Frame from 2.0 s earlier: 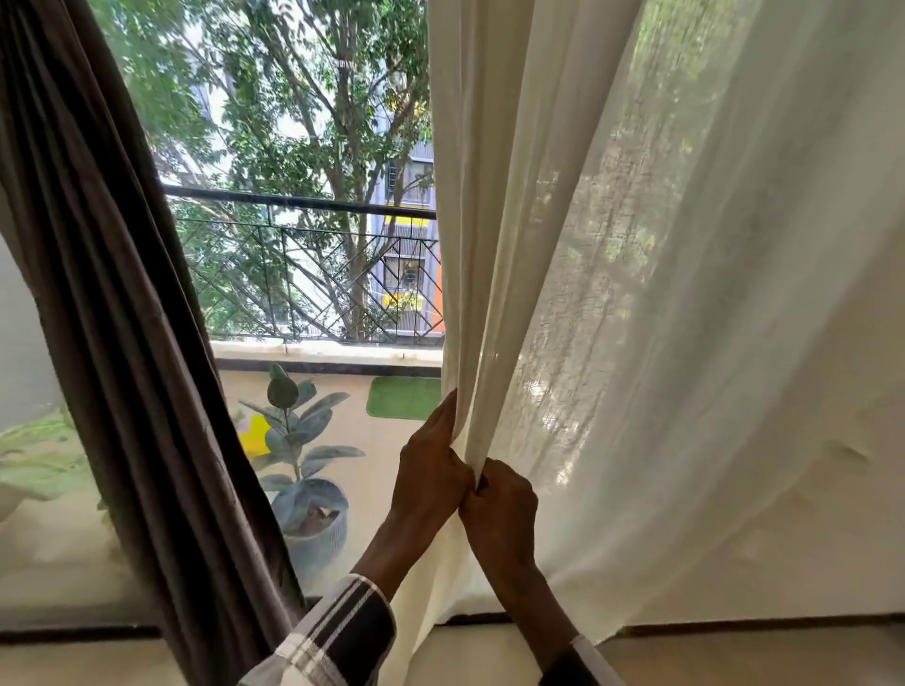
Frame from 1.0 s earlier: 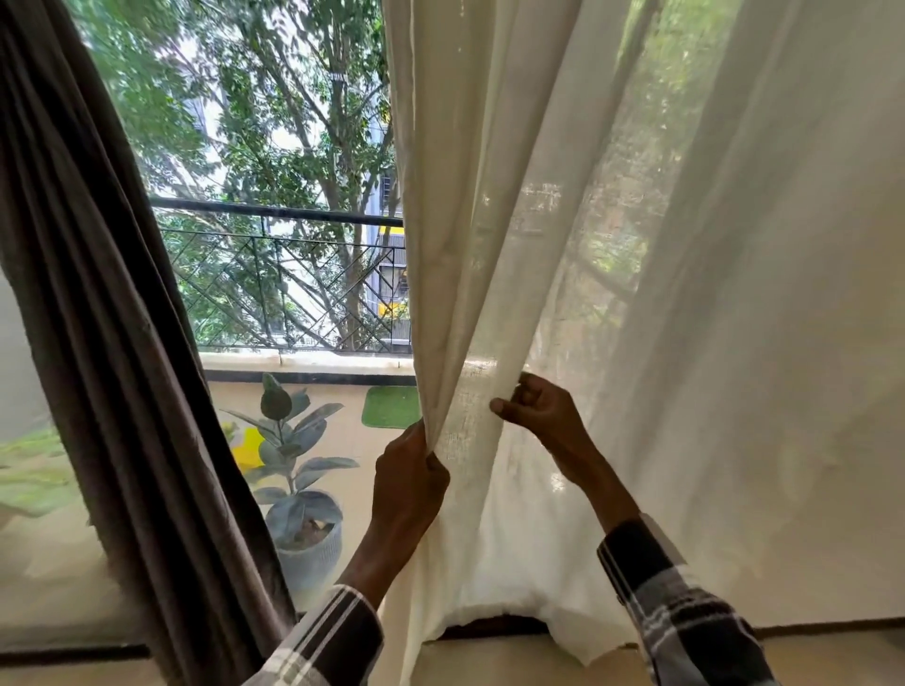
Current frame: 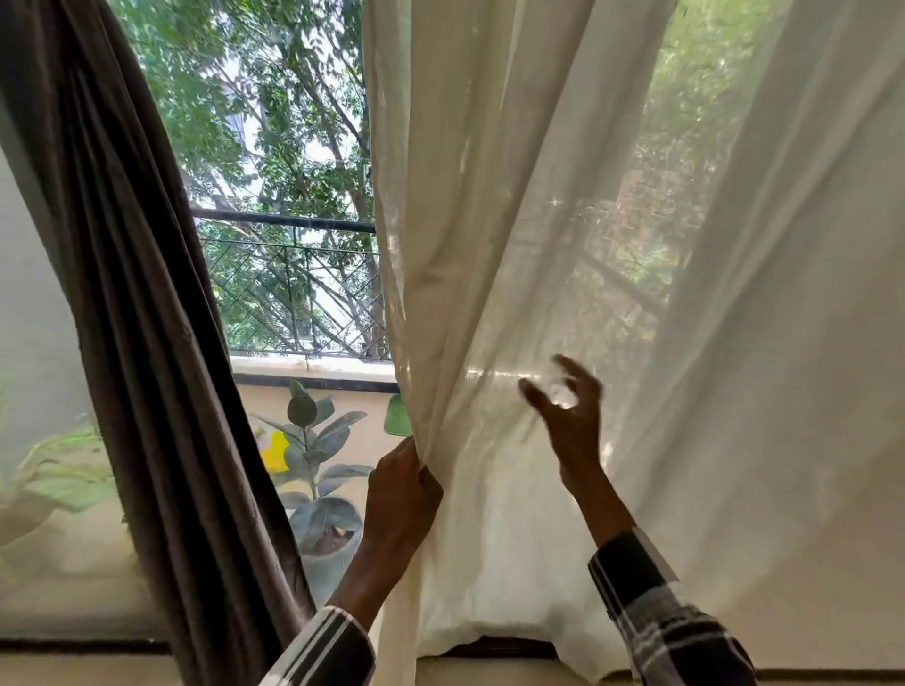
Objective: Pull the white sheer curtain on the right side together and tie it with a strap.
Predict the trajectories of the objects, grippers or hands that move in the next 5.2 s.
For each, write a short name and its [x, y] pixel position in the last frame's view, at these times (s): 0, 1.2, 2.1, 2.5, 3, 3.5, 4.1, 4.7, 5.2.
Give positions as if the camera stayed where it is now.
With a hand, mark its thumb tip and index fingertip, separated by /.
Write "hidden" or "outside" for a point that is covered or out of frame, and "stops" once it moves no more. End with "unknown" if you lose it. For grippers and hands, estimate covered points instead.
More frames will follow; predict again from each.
white sheer curtain: [552, 283] [587, 295] [599, 318] [580, 306] [588, 324] [599, 335] [601, 332] [594, 335] [601, 346]
left hand: [413, 470]/[426, 468] [486, 511]/[492, 484] [453, 529]/[464, 545] [450, 519]/[458, 531] [464, 536]/[477, 525] [495, 545]/[512, 555] [487, 536]/[499, 562] [490, 534]/[502, 546] [515, 545]/[526, 563]
right hand: [519, 384]/[552, 358] [500, 496]/[487, 498] [613, 468]/[694, 444] [552, 451]/[581, 436] [531, 569]/[530, 577] [481, 551]/[482, 557] [597, 470]/[653, 438] [571, 545]/[577, 564] [506, 548]/[508, 551]

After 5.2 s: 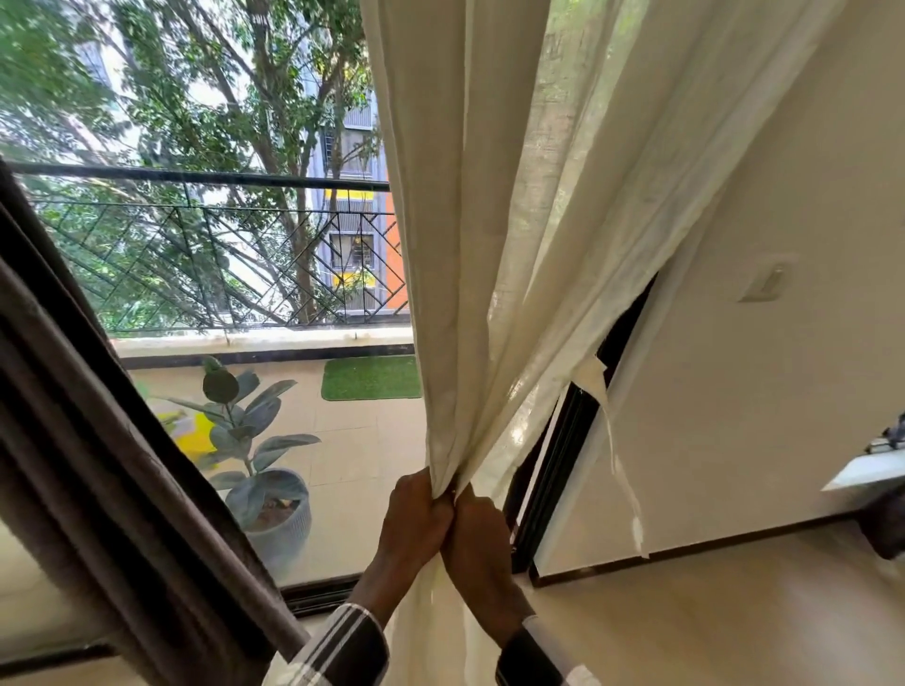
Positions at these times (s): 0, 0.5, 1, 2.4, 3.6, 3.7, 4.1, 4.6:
white sheer curtain: [516, 283] [520, 279] [517, 281] [517, 255] [517, 241] [521, 245] [522, 240] [539, 248]
white fabric strap: [612, 446] [612, 446] [612, 446] hidden [394, 424] [388, 531] hidden hidden
left hand: [446, 483]/[458, 498] [449, 475]/[449, 490] [431, 474]/[439, 490] [454, 468]/[456, 450] [474, 468]/[447, 459] [471, 432]/[433, 417] [473, 402]/[455, 393] [488, 397]/[480, 394]
right hand: [439, 489]/[442, 491] [428, 540]/[442, 492] [509, 454]/[502, 448] [548, 370]/[536, 364] [480, 367]/[435, 378] [467, 394]/[463, 396] [506, 427]/[492, 434] [515, 432]/[505, 429]

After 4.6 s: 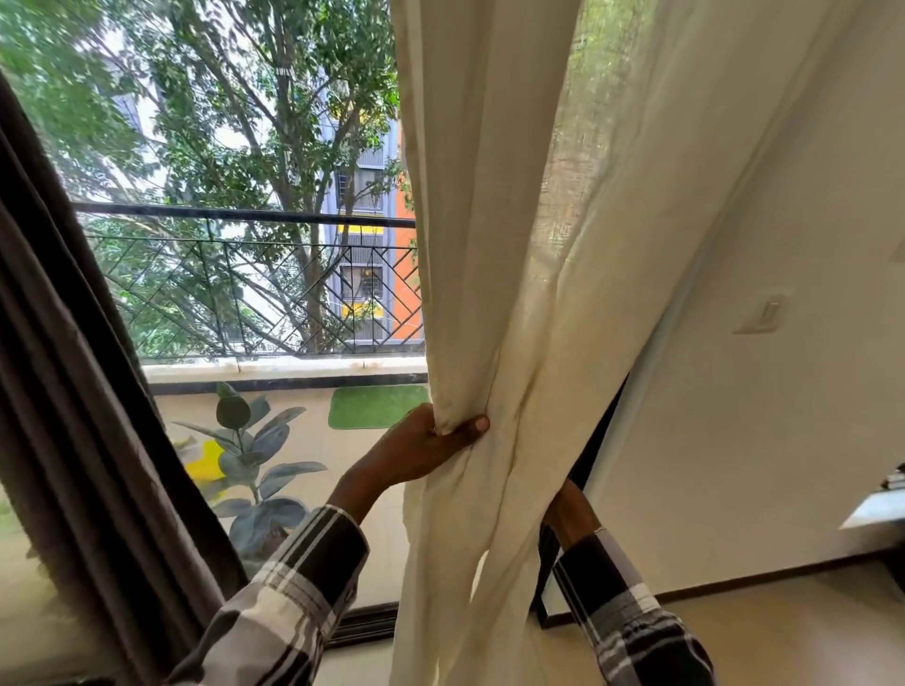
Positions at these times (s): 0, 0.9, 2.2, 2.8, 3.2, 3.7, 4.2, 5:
white sheer curtain: [537, 283] [530, 267] [485, 280] [493, 280] [505, 277] [513, 275] [517, 264] [521, 266]
left hand: [490, 421]/[483, 419] [399, 359]/[408, 336] [323, 391]/[286, 334] [395, 397]/[377, 378] [380, 359]/[363, 317] [447, 368]/[421, 348] [398, 377]/[399, 344] [402, 391]/[403, 345]
right hand: [517, 457]/[507, 454] [594, 403]/[627, 389] [398, 388]/[400, 391] [389, 456]/[390, 459] [435, 348]/[472, 331] [413, 402]/[408, 409] [501, 334]/[558, 312] [428, 393]/[439, 381]

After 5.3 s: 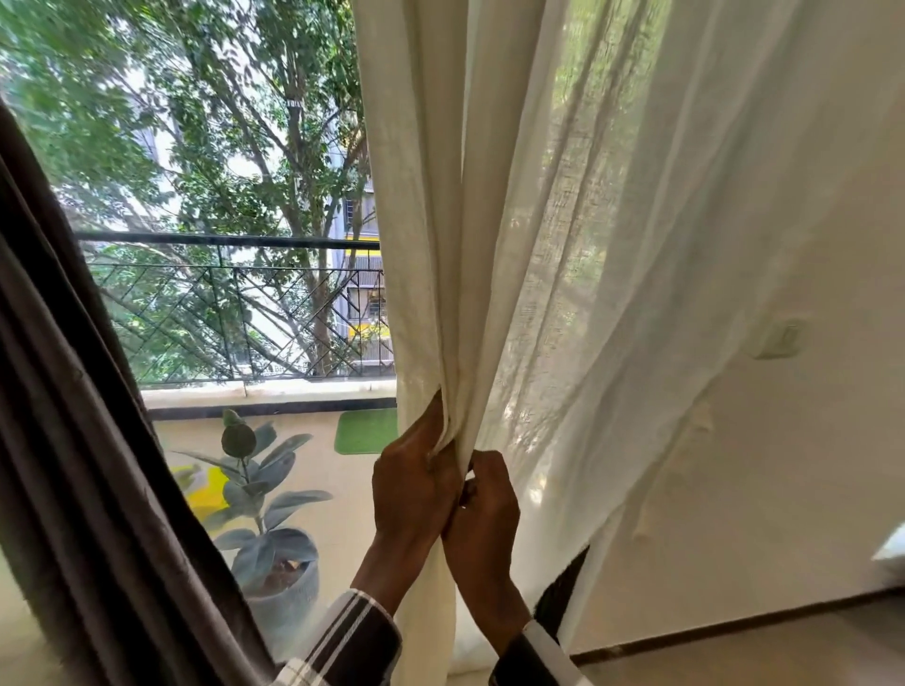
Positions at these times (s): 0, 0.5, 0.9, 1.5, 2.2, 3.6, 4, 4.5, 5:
white sheer curtain: [544, 297] [543, 292] [535, 282] [541, 276] [565, 279] [556, 270] [535, 273] [533, 271] [518, 262]
left hand: [450, 435]/[447, 388] [431, 436]/[438, 441] [431, 432]/[432, 443] [440, 436]/[452, 422] [448, 426]/[454, 441] [466, 435]/[465, 458] [466, 436]/[466, 455] [485, 442]/[498, 442] [480, 414]/[486, 427]
right hand: [445, 465]/[452, 470] [518, 413]/[558, 387] [485, 393]/[489, 376] [464, 459]/[454, 454] [569, 376]/[619, 361] [536, 425]/[571, 397] [548, 398]/[539, 380] [498, 438]/[493, 441] [458, 500]/[457, 452]

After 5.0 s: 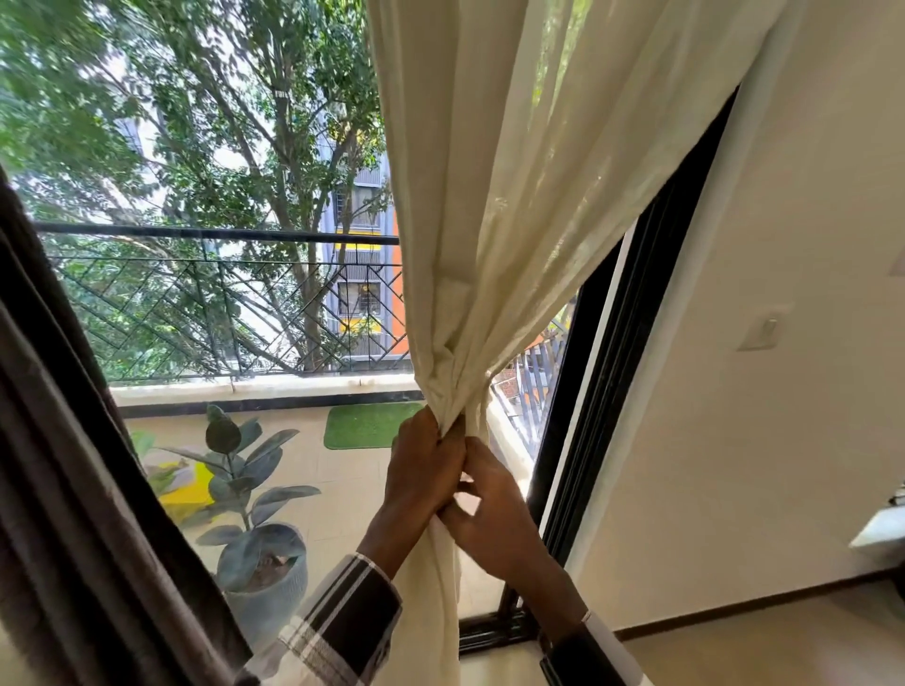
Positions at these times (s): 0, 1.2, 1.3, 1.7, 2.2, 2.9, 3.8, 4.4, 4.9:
white sheer curtain: [495, 255] [504, 259] [516, 256] [524, 254] [499, 251] [498, 252] [479, 249] [477, 255] [484, 259]
white fabric strap: hidden hidden hidden hidden hidden hidden [417, 492] [513, 461] [480, 442]
left hand: [458, 406]/[463, 419] [465, 408]/[460, 381] [468, 410]/[464, 380] [478, 418]/[479, 401] [460, 401]/[456, 381] [454, 403]/[422, 410] [445, 394]/[422, 412] [438, 395]/[432, 393] [446, 394]/[443, 386]
right hand: [435, 491]/[434, 444] [488, 402]/[482, 385] [491, 396]/[496, 371] [504, 385]/[492, 376] [481, 386]/[454, 384] [481, 397]/[460, 390] [404, 457]/[435, 425] [478, 445]/[451, 432] [486, 452]/[494, 444]

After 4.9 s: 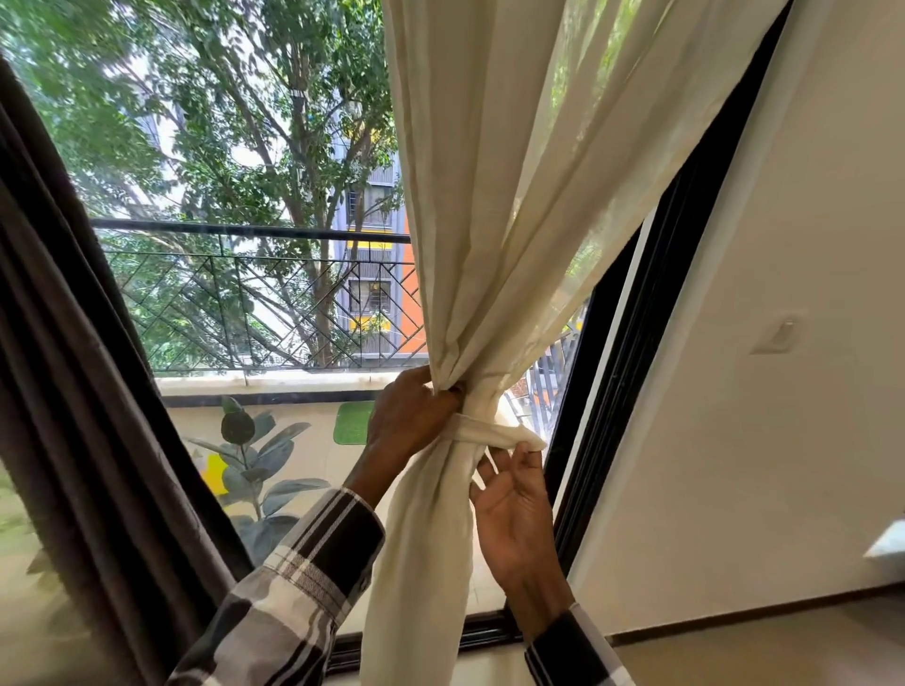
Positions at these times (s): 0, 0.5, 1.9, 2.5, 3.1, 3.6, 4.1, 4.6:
white sheer curtain: [502, 255] [509, 262] [488, 259] [476, 258] [474, 254] [487, 252] [489, 254] [496, 248]
white fabric strap: [495, 434] [494, 439] [464, 422] [457, 446] [482, 428] [467, 422] [467, 432] [464, 437]
left hand: [462, 387]/[459, 380] [482, 456]/[486, 408] [489, 434]/[475, 409] [470, 393]/[451, 409] [465, 396]/[455, 379] [463, 408]/[466, 391] [463, 410]/[468, 388] [463, 418]/[467, 394]
right hand: [501, 444]/[509, 438] [520, 433]/[503, 424] [483, 434]/[476, 428] [437, 469]/[452, 447] [469, 457]/[471, 421] [493, 382]/[477, 375] [479, 407]/[457, 397] [469, 397]/[447, 392]

